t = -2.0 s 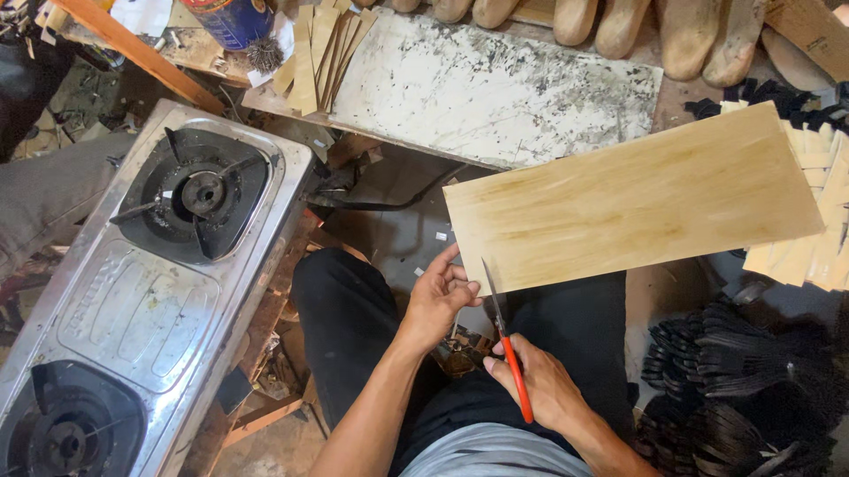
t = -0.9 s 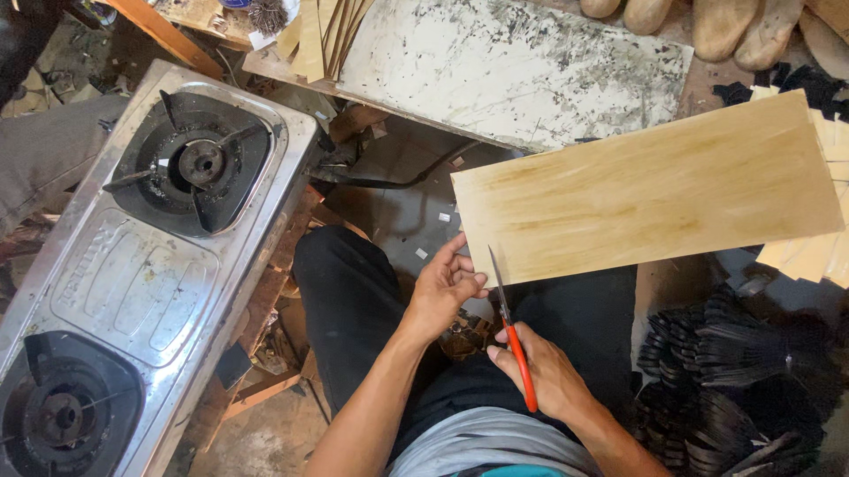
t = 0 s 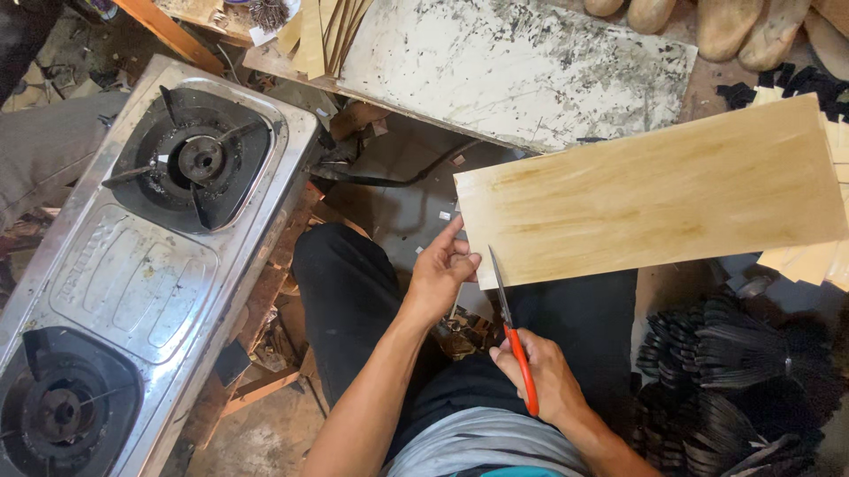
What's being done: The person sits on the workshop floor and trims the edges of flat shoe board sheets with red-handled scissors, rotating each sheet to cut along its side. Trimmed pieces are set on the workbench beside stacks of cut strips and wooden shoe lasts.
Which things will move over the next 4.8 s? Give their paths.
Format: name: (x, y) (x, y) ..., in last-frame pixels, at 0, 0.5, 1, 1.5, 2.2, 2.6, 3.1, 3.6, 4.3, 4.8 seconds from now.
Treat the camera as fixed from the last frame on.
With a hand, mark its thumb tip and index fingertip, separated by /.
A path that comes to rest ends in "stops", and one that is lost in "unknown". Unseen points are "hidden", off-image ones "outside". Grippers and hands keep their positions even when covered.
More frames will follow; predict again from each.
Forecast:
large tan shoe board sheet: (654, 193) (642, 190) (642, 199) (633, 201) (628, 206) (625, 206) (624, 209) (614, 209) (614, 216) (630, 222)
red-handled scissors: (511, 327) (501, 326) (500, 315) (496, 318) (488, 309) (492, 313) (488, 303) (478, 308) (471, 302) (472, 298)
left hand: (477, 259)/(467, 218) (467, 257)/(454, 218) (469, 268)/(457, 228) (459, 244)/(443, 205) (453, 246)/(435, 208) (449, 231)/(438, 197) (446, 242)/(438, 208) (439, 241)/(428, 206) (429, 245)/(424, 213) (444, 258)/(436, 221)
right hand: (493, 351)/(504, 358) (486, 348)/(499, 354) (483, 339)/(497, 347) (480, 340)/(493, 350) (473, 331)/(482, 335) (477, 337)/(482, 347) (481, 336)/(486, 340) (470, 339)/(479, 342) (465, 333)/(472, 340) (459, 328)/(459, 316)

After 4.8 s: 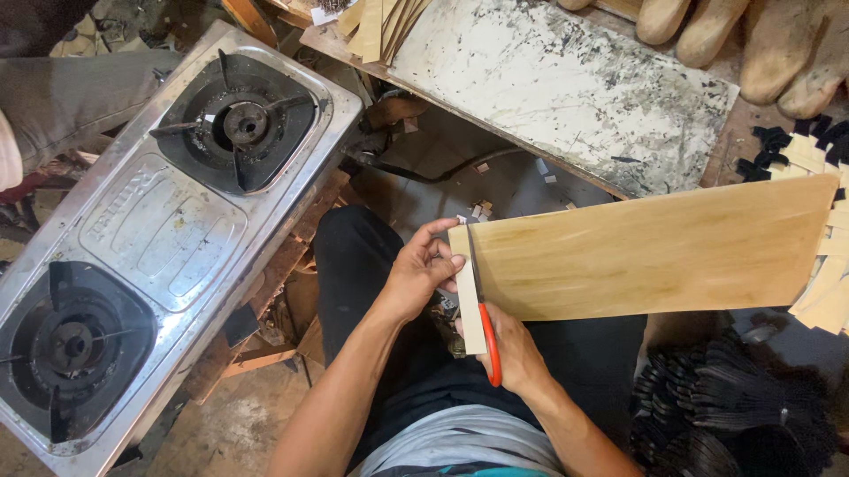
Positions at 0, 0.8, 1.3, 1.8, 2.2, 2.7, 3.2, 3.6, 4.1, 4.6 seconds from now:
large tan shoe board sheet: (650, 252) (649, 248) (639, 241) (640, 243) (641, 247) (643, 244) (621, 238) (590, 195) stops
red-handled scissors: (482, 303) (487, 293) (533, 278) (530, 289) (520, 289) (517, 292) (524, 347) (527, 368) (485, 335) (483, 332)
narrow tan board strip: (467, 290) (466, 280) (407, 211) outside outside outside outside outside outside hidden
left hand: (461, 260)/(458, 223) (459, 249)/(451, 224) (412, 199)/(406, 166) outside (404, 95)/(407, 92) (423, 164)/(418, 147) (467, 307)/(477, 289) (463, 270)/(462, 240) (456, 283)/(446, 233) (456, 290)/(447, 239)
right hand: (465, 330)/(466, 319) (476, 315)/(478, 319) (513, 300)/(517, 304) (510, 307)/(516, 310) (505, 312)/(512, 310) (501, 314)/(512, 310) (503, 368)/(513, 362) (510, 396)/(513, 401) (473, 360)/(483, 363) (467, 357)/(479, 353)

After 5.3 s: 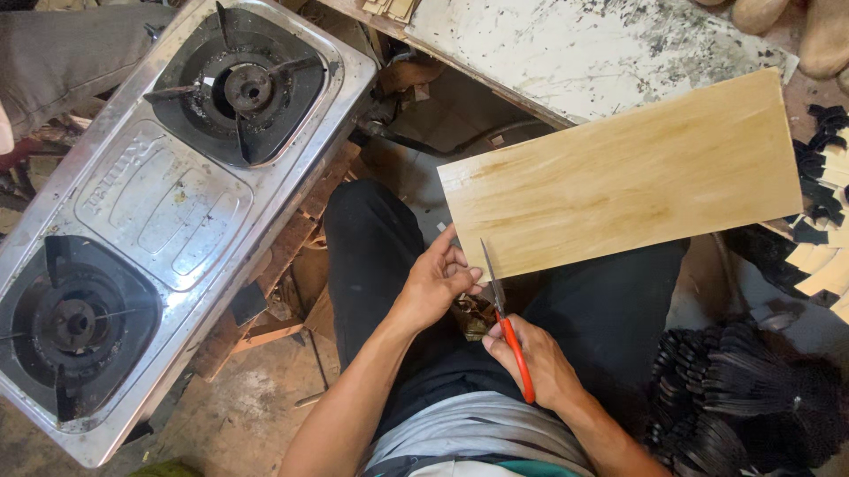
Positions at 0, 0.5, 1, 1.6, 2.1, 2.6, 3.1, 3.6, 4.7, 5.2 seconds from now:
large tan shoe board sheet: (624, 176) (624, 176) (627, 191) (623, 191) (631, 204) (627, 201) (641, 217) (623, 225) (644, 241) (656, 245)
red-handled scissors: (503, 317) (505, 319) (497, 302) (495, 304) (493, 298) (492, 298) (509, 305) (506, 329) (493, 294) (510, 307)
narrow tan board strip: hidden hidden hidden hidden hidden hidden hidden hidden (476, 276) (419, 220)
left hand: (478, 274)/(466, 219) (471, 254)/(453, 205) (472, 264)/(461, 213) (464, 232)/(449, 190) (468, 245)/(454, 198) (458, 216)/(449, 181) (471, 221)/(459, 188) (453, 222)/(437, 182) (469, 250)/(459, 207) (420, 198)/(408, 166)
right hand: (488, 341)/(497, 339) (489, 340)/(500, 346) (479, 324)/(488, 327) (478, 326)/(490, 334) (476, 318)/(487, 321) (474, 317)/(482, 324) (502, 333)/(504, 349) (503, 363)/(507, 375) (480, 315)/(480, 314) (503, 339)/(500, 345)

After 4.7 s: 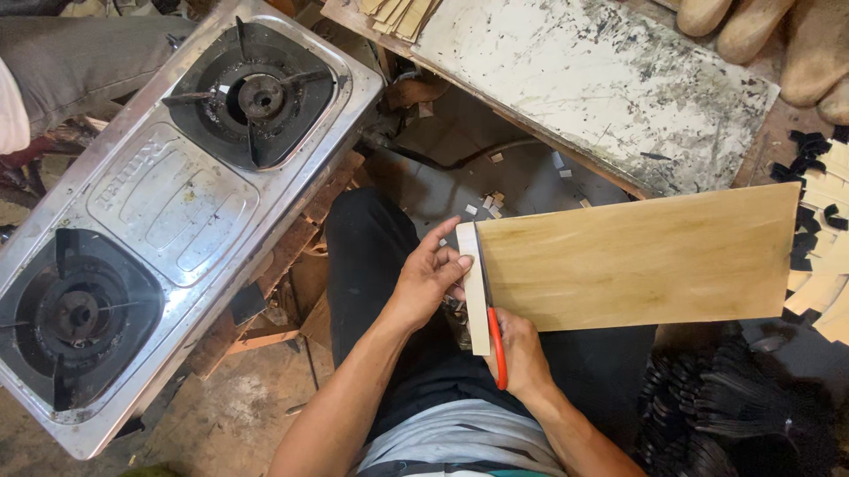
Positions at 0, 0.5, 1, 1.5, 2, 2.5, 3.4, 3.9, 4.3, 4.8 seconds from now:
large tan shoe board sheet: (637, 258) (648, 263) (631, 268) (633, 272) (624, 274) (622, 265) (630, 265) (619, 294) (586, 234) (533, 193)
red-handled scissors: (490, 306) (506, 318) (493, 328) (490, 332) (496, 362) (515, 344) (511, 362) (510, 380) (506, 381) (588, 415)
narrow tan board strip: (474, 289) (420, 233) outside outside stops
left hand: (468, 262)/(459, 220) (422, 211)/(412, 179) outside (453, 166)/(464, 156) (480, 307)/(495, 296) (455, 278)/(446, 244) (402, 237)/(420, 236) (469, 304)/(480, 282) (406, 263)/(414, 238) (384, 256)/(385, 222)
right hand: (477, 327)/(477, 326) (498, 350)/(496, 356) (483, 365)/(489, 365) (480, 366)/(486, 370) (526, 399)/(495, 408) (514, 387)/(493, 390) (506, 411)/(493, 402) (508, 433)/(495, 422) (505, 435)/(500, 419) (586, 459)/(612, 439)

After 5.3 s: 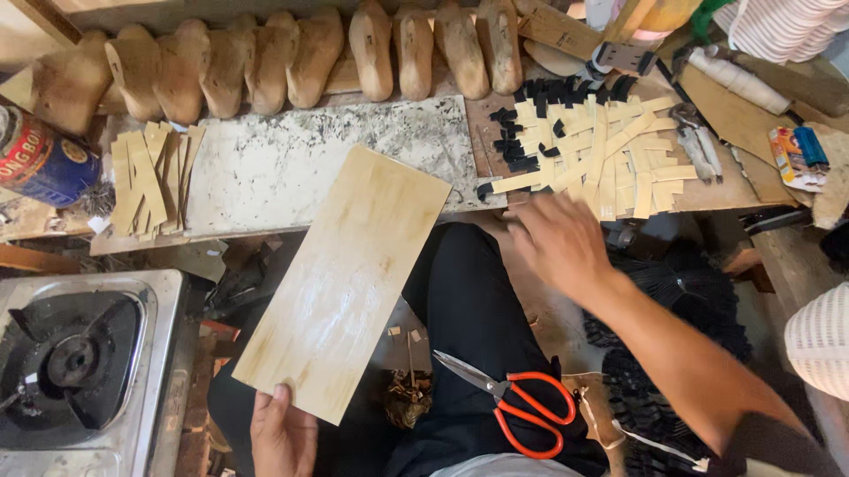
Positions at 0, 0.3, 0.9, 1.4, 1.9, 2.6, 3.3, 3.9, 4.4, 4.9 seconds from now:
large tan shoe board sheet: (344, 282) (345, 287) (347, 281) (346, 281) (350, 278) (352, 277) (351, 270) (345, 236) (340, 217) (353, 218)
red-handled scissors: (499, 390) (499, 390) (499, 390) (499, 390) (499, 390) (499, 390) (499, 390) (520, 362) (419, 377) (378, 370)
cream strip with black tip: (543, 214) (543, 214) (543, 214) (555, 207) (548, 199) (599, 134) (598, 128) hidden hidden hidden
cream strip with black tip: (517, 183) (522, 174) (540, 169) (538, 163) (538, 163) (538, 163) (538, 163) hidden hidden hidden
left hand: (282, 388)/(276, 357) (287, 392)/(277, 359) (290, 387)/(283, 357) (287, 385)/(282, 355) (294, 383)/(290, 354) (302, 384)/(298, 355) (307, 381)/(304, 355) (319, 365)/(290, 336) (310, 341)/(284, 309) (327, 347)/(301, 314)
right hand: (517, 233)/(516, 215) (521, 195)/(505, 177) (548, 196)/(539, 173) (558, 225)/(566, 221) (545, 246)/(543, 229) (634, 160)/(625, 143) (646, 189)/(651, 175) (550, 395)/(543, 369) (431, 411)/(451, 403) (386, 402)/(396, 387)

